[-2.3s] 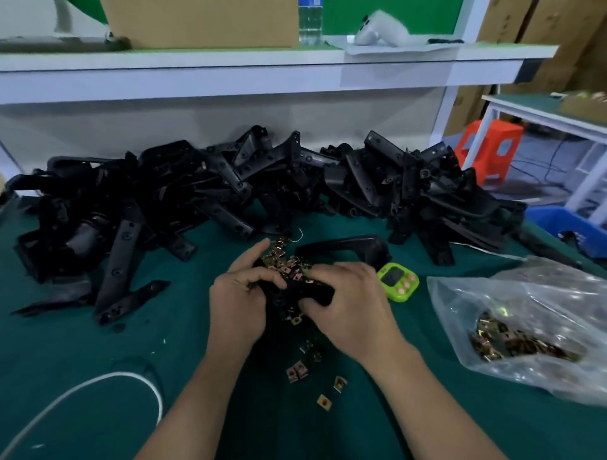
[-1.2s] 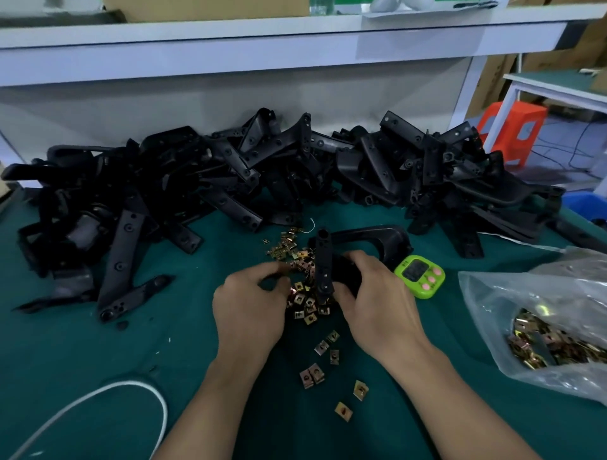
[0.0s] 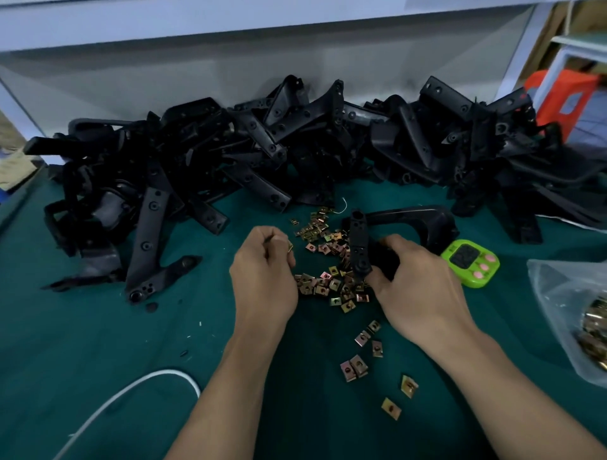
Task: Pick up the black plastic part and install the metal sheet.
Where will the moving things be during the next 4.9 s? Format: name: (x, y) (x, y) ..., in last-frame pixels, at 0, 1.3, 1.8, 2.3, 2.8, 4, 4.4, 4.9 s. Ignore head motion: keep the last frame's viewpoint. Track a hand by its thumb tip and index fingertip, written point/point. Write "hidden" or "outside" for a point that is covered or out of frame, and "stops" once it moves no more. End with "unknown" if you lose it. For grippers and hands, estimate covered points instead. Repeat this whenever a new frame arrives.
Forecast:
small brass metal clip: (289, 247) (331, 269) (337, 285) (335, 281) (341, 282) (338, 276) (336, 274) hidden
left hand: (274, 236)/(291, 245) (329, 274)/(332, 262) (346, 295)/(339, 276) (332, 290)/(338, 269) (346, 291)/(346, 279) (334, 289)/(341, 288) (325, 283)/(334, 263) (292, 266)/(304, 256)
right hand: (367, 263)/(376, 245) (339, 274)/(329, 255) (336, 287)/(340, 297) (337, 275)/(339, 286) (344, 269)/(353, 288) (342, 274)/(345, 291) (344, 276)/(338, 273) (346, 283)/(339, 284)

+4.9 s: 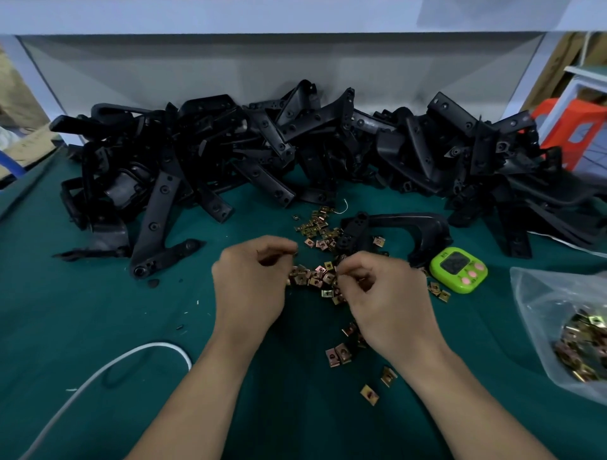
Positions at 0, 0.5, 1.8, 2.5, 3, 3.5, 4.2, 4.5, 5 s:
black angled plastic part: (364, 247) (364, 247) (364, 247) (362, 248) (364, 257) (363, 260) (359, 265) stops
small brass metal clip: hidden hidden (318, 255) (309, 251) (330, 259) (328, 262) (333, 265) (327, 264) (332, 259)
left hand: (289, 256)/(302, 247) (299, 263)/(321, 254) (318, 258)/(325, 250) (303, 257)/(310, 249) (327, 262)/(332, 255) (323, 264)/(329, 262) (330, 260)/(334, 263) (330, 263)/(326, 253) (329, 262)/(330, 254)
right hand: (339, 275)/(332, 276) (331, 281)/(325, 291) (379, 249)/(379, 243) (381, 249)/(378, 256) (373, 232)/(393, 279) (369, 235)/(390, 278) (368, 237)/(387, 282) stops

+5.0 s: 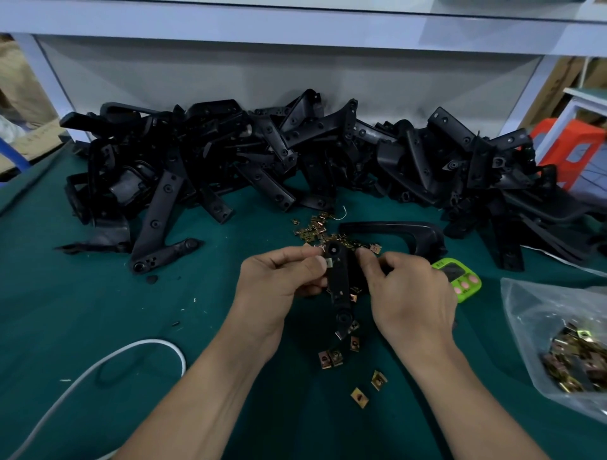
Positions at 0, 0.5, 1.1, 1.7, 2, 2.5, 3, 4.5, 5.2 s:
black angled plastic part: (353, 267) (349, 277) (371, 263) (371, 264) (376, 261) (374, 263) (373, 264) (372, 264) (375, 256)
small brass metal clip: (328, 263) (332, 268) (358, 243) (357, 245) (364, 240) (362, 241) (363, 242) (359, 245) (358, 248)
small brass metal clip: hidden hidden hidden hidden hidden hidden hidden (335, 261) (351, 282)
left hand: (325, 265)/(326, 257) (331, 265)/(332, 244) (311, 285)/(315, 278) (327, 290)/(336, 278) (312, 271)/(324, 243) (318, 295)/(331, 294) (313, 273)/(318, 275) (331, 272)/(339, 251) (348, 283)/(356, 268)
right hand: (363, 242)/(379, 289) (355, 250)/(378, 295) (389, 237)/(389, 285) (381, 237)/(372, 269) (386, 234)/(374, 271) (385, 236)/(375, 273) (386, 236)/(377, 270) (386, 237)/(382, 273) (393, 233)/(399, 278)

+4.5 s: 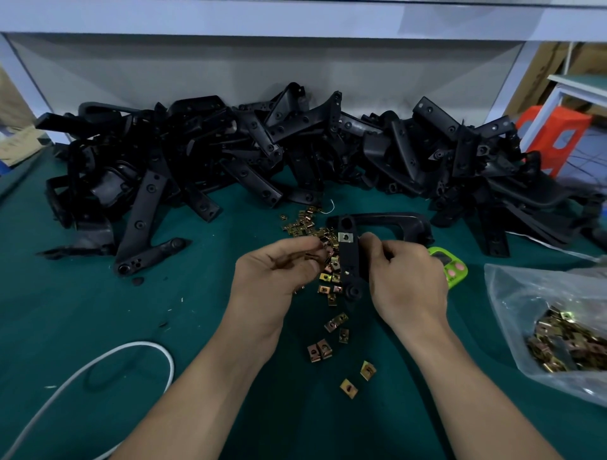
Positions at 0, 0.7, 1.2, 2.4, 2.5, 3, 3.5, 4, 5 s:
black angled plastic part: (358, 256) (362, 248) (364, 249) (347, 263) (345, 263) (353, 257) (359, 252) (371, 251) (370, 251)
small brass metal clip: (345, 237) (345, 240) (348, 238) (325, 261) (325, 257) (335, 247) (345, 236) (355, 234) (356, 235)
small brass metal clip: (321, 254) (337, 274) (334, 272) hidden hidden (341, 281) (344, 271) hidden hidden
left hand: (318, 265)/(324, 244) (334, 276)/(341, 260) (330, 275)/(334, 263) (338, 300)/(333, 292) (338, 295)/(340, 284) (338, 276)/(340, 289) (333, 249)/(343, 267) (282, 254)/(296, 253) (316, 258)/(321, 251)
right hand: (372, 228)/(369, 265) (379, 224)/(386, 269) (381, 224)/(381, 267) (357, 234)/(368, 257) (357, 234)/(367, 256) (367, 230)/(379, 275) (377, 227)/(381, 273) (389, 224)/(389, 265) (387, 224)/(390, 272)

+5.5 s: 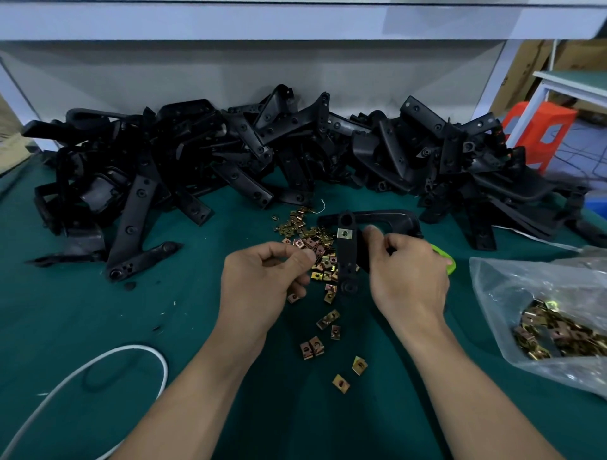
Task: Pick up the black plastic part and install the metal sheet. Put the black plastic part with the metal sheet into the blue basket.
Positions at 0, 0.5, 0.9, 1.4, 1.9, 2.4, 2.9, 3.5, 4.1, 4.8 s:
black angled plastic part: (359, 248) (361, 250) (358, 251) (357, 247) (350, 243) (344, 244) (349, 237) outside hidden hidden
small brass metal clip: (344, 233) (346, 234) (342, 239) (340, 236) (326, 229) (317, 245) (322, 230) outside hidden hidden
small brass metal clip: (309, 249) (334, 275) (334, 279) (332, 270) (318, 261) (319, 264) (320, 268) hidden hidden hidden
left hand: (314, 251)/(308, 258) (330, 276)/(340, 266) (330, 276)/(339, 271) (326, 268)/(327, 262) (312, 260)/(312, 257) (330, 276)/(332, 263) (316, 233)/(323, 226) outside outside outside
right hand: (374, 221)/(380, 270) (373, 222)/(378, 268) (368, 222)/(379, 268) (371, 223)/(376, 258) (347, 239)/(354, 246) (341, 246)/(352, 254) (344, 241)/(367, 267) outside outside outside

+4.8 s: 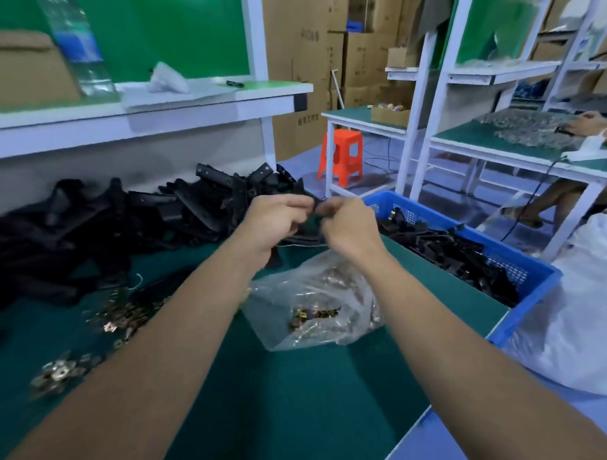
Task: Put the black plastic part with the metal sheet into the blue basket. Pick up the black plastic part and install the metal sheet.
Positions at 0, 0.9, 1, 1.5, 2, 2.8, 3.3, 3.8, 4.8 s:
black angled plastic part: (175, 281) (117, 310) (108, 308) (109, 331) (87, 321) (125, 308) (133, 310) (135, 311) (127, 314)
left hand: (304, 221)/(315, 205) (89, 334)/(92, 322) (79, 339)/(91, 327) (94, 352)/(71, 300) (59, 371)/(89, 339) (58, 365)/(66, 349) (89, 357)/(94, 350) (37, 363)/(61, 342) (63, 352)/(64, 352)
right hand: (327, 223)/(313, 214) (130, 297)/(158, 304) (124, 299)/(138, 309) (138, 307)/(130, 310) (150, 272)/(100, 319) (156, 324)/(148, 321) (157, 337)/(166, 327) (156, 337)/(166, 331) (150, 338)/(157, 330)

